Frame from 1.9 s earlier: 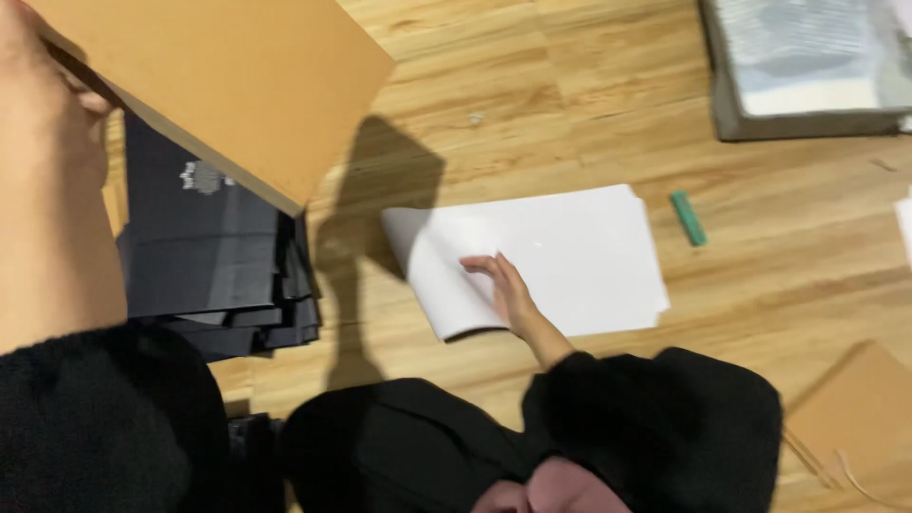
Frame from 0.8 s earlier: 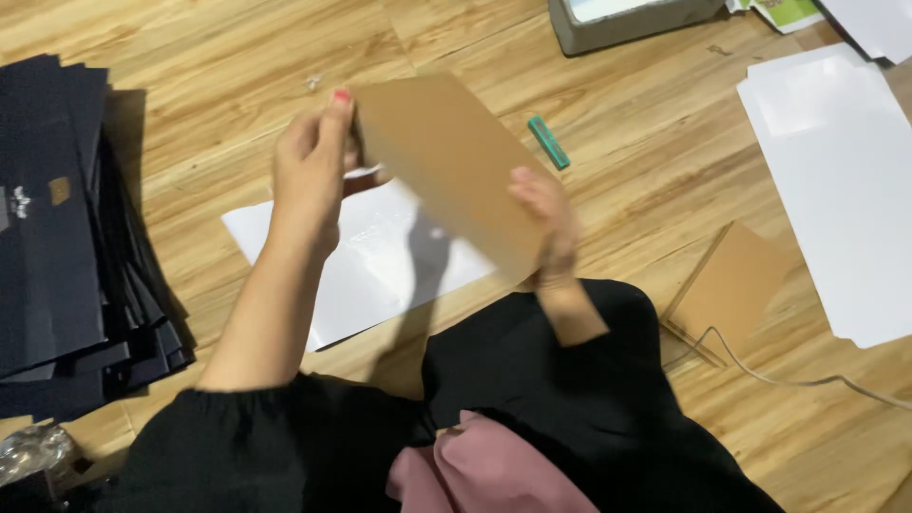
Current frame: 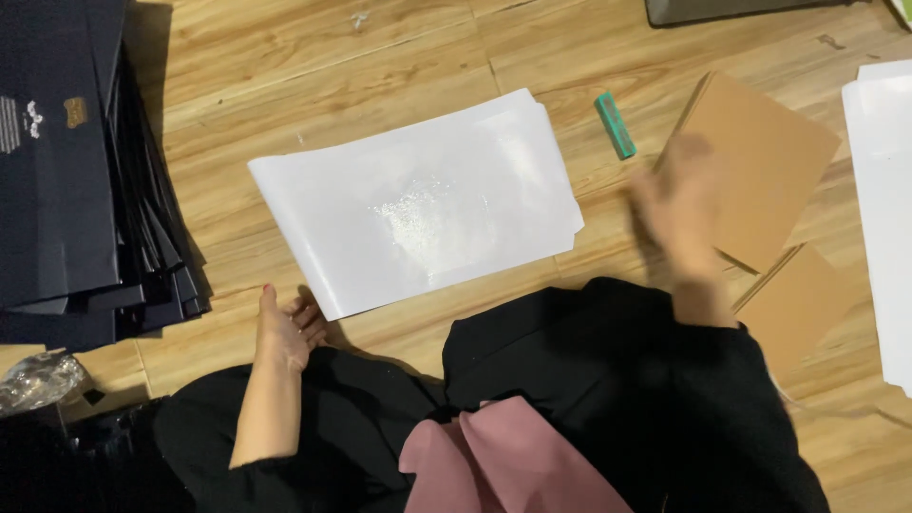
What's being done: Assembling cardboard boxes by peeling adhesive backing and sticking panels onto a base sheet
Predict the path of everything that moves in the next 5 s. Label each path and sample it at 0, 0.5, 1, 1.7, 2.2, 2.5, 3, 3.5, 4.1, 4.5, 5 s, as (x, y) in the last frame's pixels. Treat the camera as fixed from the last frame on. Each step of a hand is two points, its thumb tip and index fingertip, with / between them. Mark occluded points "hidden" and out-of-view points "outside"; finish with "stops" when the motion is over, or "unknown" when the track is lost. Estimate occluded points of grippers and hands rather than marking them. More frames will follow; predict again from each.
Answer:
white adhesive base sheet: (425, 204) (397, 198) (395, 181) (403, 220) (396, 214) (401, 213) stops
large cardboard panel: hidden hidden hidden hidden hidden hidden hidden (744, 164) (714, 159) (483, 253) (446, 307)
left hand: (266, 283)/(305, 298) (237, 249)/(298, 246) (220, 207)/(250, 218) (263, 274)/(240, 244) (230, 203)/(232, 198) (250, 234)/(232, 219) (267, 234)/(232, 214) (251, 224)/(242, 218) (291, 241)/(299, 226) (360, 278)/(365, 258) (365, 327)/(360, 311)
right hand: (638, 182)/(680, 150) (538, 211)/(556, 183) (538, 211)/(554, 186) (550, 209)/(567, 200) (552, 207)/(568, 195) (558, 195)/(567, 172) (561, 189)/(573, 167) (669, 236)/(715, 173) (838, 187)/(830, 192) (593, 210)/(597, 209) (527, 278)/(528, 254)

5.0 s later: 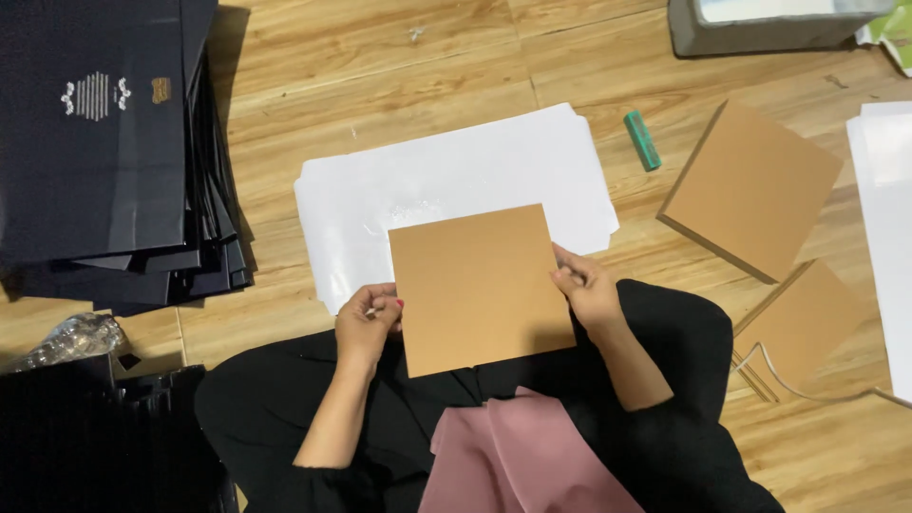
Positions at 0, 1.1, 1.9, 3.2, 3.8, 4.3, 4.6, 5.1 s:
large cardboard panel: (480, 289) (447, 188) (446, 183) (453, 195) stops
left hand: (401, 305)/(396, 290) (381, 234)/(376, 201) (385, 236)/(375, 198) (388, 246)/(380, 210) stops
right hand: (555, 270)/(557, 248) (521, 197)/(523, 182) (524, 194)/(524, 177) (523, 206)/(520, 186) stops

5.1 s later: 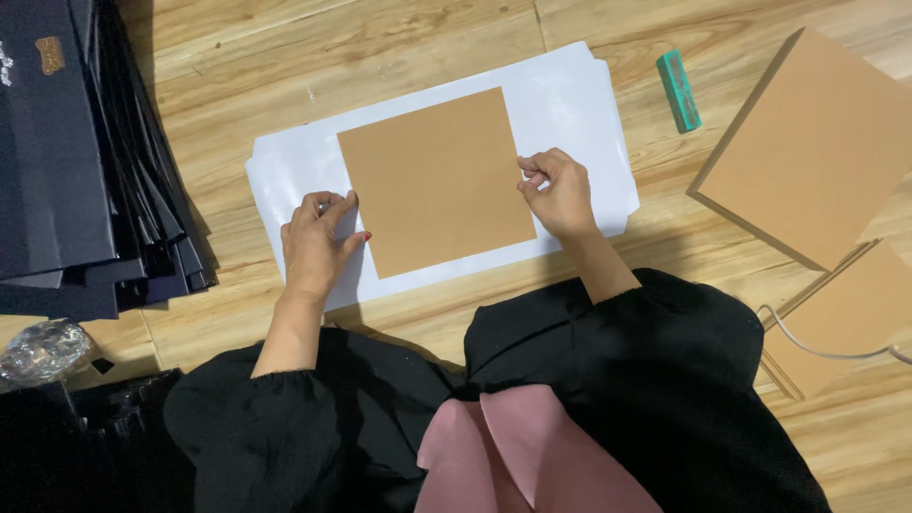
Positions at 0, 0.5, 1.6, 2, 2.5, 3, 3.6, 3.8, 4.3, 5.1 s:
large cardboard panel: (437, 182) (438, 183) (416, 200) stops
narrow cardboard panel: hidden hidden (861, 327) (864, 324) (553, 169) (536, 173) stops
left hand: (364, 235)/(353, 198) (364, 236)/(353, 195) (347, 243)/(328, 184) (482, 258)/(470, 206) (485, 228)/(472, 183) (511, 222)/(493, 165) stops
right hand: (525, 186)/(522, 164) (523, 186)/(519, 165) (831, 270)/outside (831, 322)/(853, 327) (620, 187)/(626, 169) (578, 195)/(586, 177) (576, 198)/(579, 181) stops

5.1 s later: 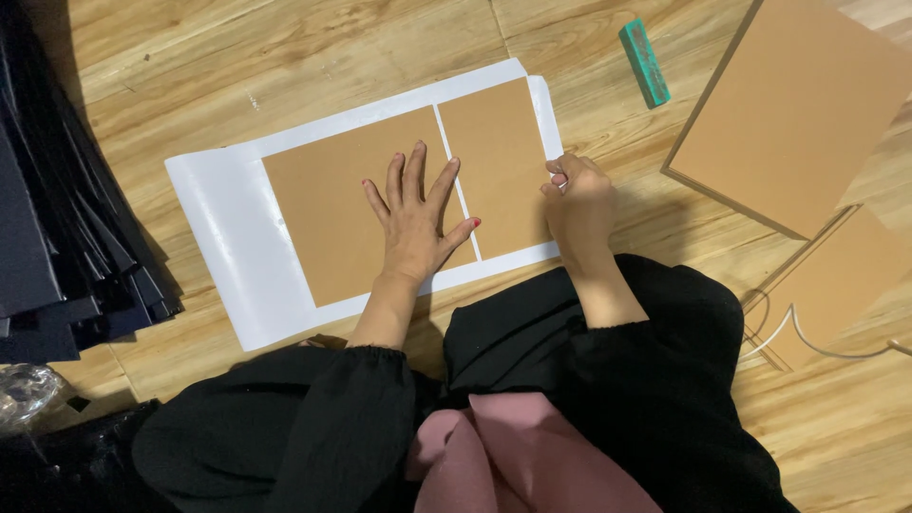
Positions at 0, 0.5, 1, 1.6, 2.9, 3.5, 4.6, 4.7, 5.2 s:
white adhesive base sheet: (370, 205) (370, 205) (370, 205) (370, 205) (370, 205) (370, 205) (370, 205) (372, 217) (418, 167)
large cardboard panel: (370, 205) (370, 205) (370, 205) (370, 205) (370, 205) (370, 205) (370, 205) (370, 217) (419, 166)
narrow cardboard panel: (497, 168) (497, 169) (497, 170) (497, 169) (498, 173) (498, 173) (498, 173) (498, 175) (547, 112)
left hand: (478, 222)/(457, 164) (480, 220)/(456, 164) (479, 223)/(456, 165) (479, 223)/(457, 164) (441, 249)/(421, 124) (439, 249)/(418, 123) (395, 281)/(345, 181) (363, 302)/(324, 210) (419, 263)/(371, 178)
right hand: (545, 190)/(548, 171) (546, 188)/(548, 170) (544, 191)/(546, 174) (544, 191)/(547, 174) (495, 236)/(459, 153) (494, 238)/(461, 156) (493, 239)/(460, 158) (494, 239)/(460, 155) (662, 167)/(721, 112)

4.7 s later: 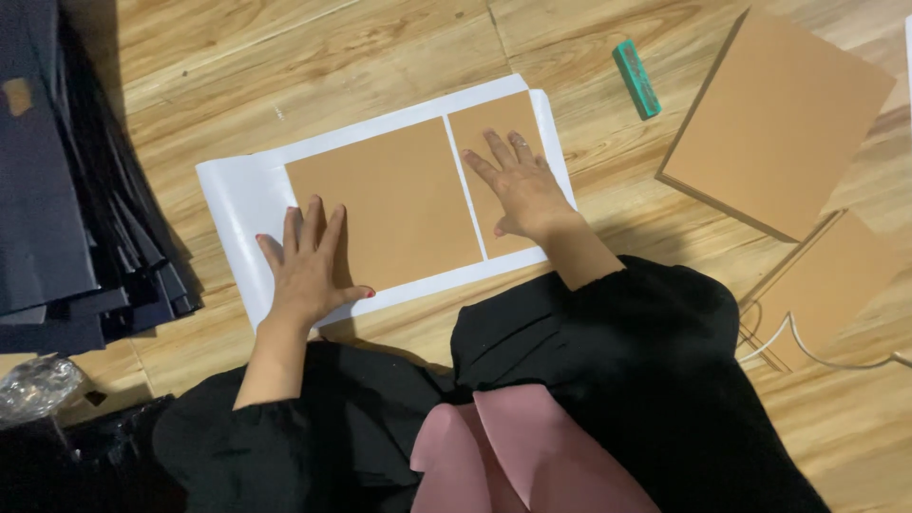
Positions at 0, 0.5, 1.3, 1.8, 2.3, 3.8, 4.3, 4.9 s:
white adhesive base sheet: (388, 208) (435, 161) (437, 168) (451, 167) (436, 161) stops
large cardboard panel: (385, 209) (433, 162) stops
narrow cardboard panel: (504, 174) (550, 115) stops
narrow cardboard panel: hidden (822, 286) (845, 267) (350, 210) (320, 216) stops
left hand: (376, 293)/(342, 205) (429, 257)/(386, 176) (275, 242)/(267, 231) (292, 247)/(267, 234) (311, 257)/(271, 208) stops
right hand: (501, 234)/(470, 156) (658, 164)/(710, 112) (861, 282)/(845, 290) (400, 217)/(405, 199) (371, 226)/(371, 208) (377, 266)/(351, 200) stops

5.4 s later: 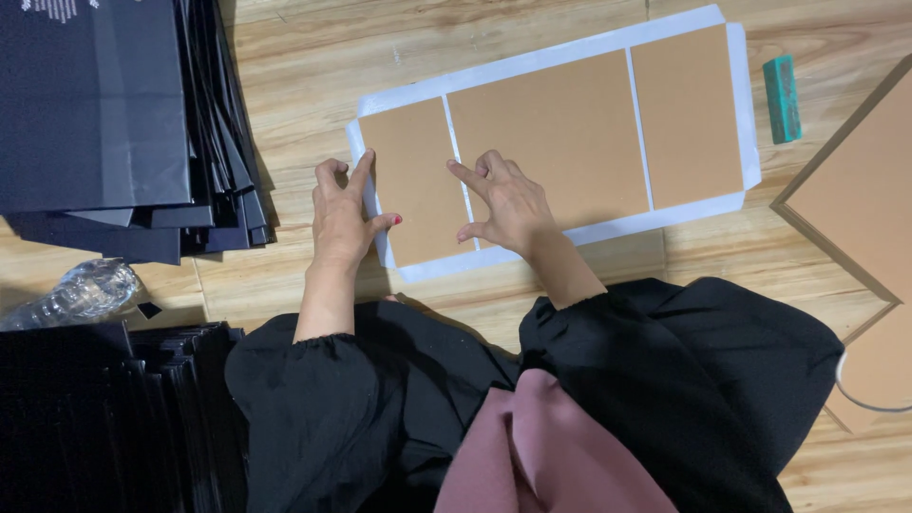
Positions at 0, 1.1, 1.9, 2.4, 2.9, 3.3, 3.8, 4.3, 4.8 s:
left hand: (398, 222)/(369, 155) (526, 228)/(490, 178) (396, 224)/(373, 140) (394, 228)/(376, 148) (395, 227)/(377, 148) (396, 229)/(378, 150) (395, 229)/(377, 151) (396, 230)/(377, 152) (378, 220)/(371, 145)
right hand: (461, 241)/(453, 169) (580, 183)/(604, 128) (474, 206)/(479, 140) (449, 219)/(448, 157) (449, 220)/(449, 157) (450, 218)/(450, 156) (451, 219)/(449, 158) (451, 219)/(449, 157) (610, 153)/(652, 103)

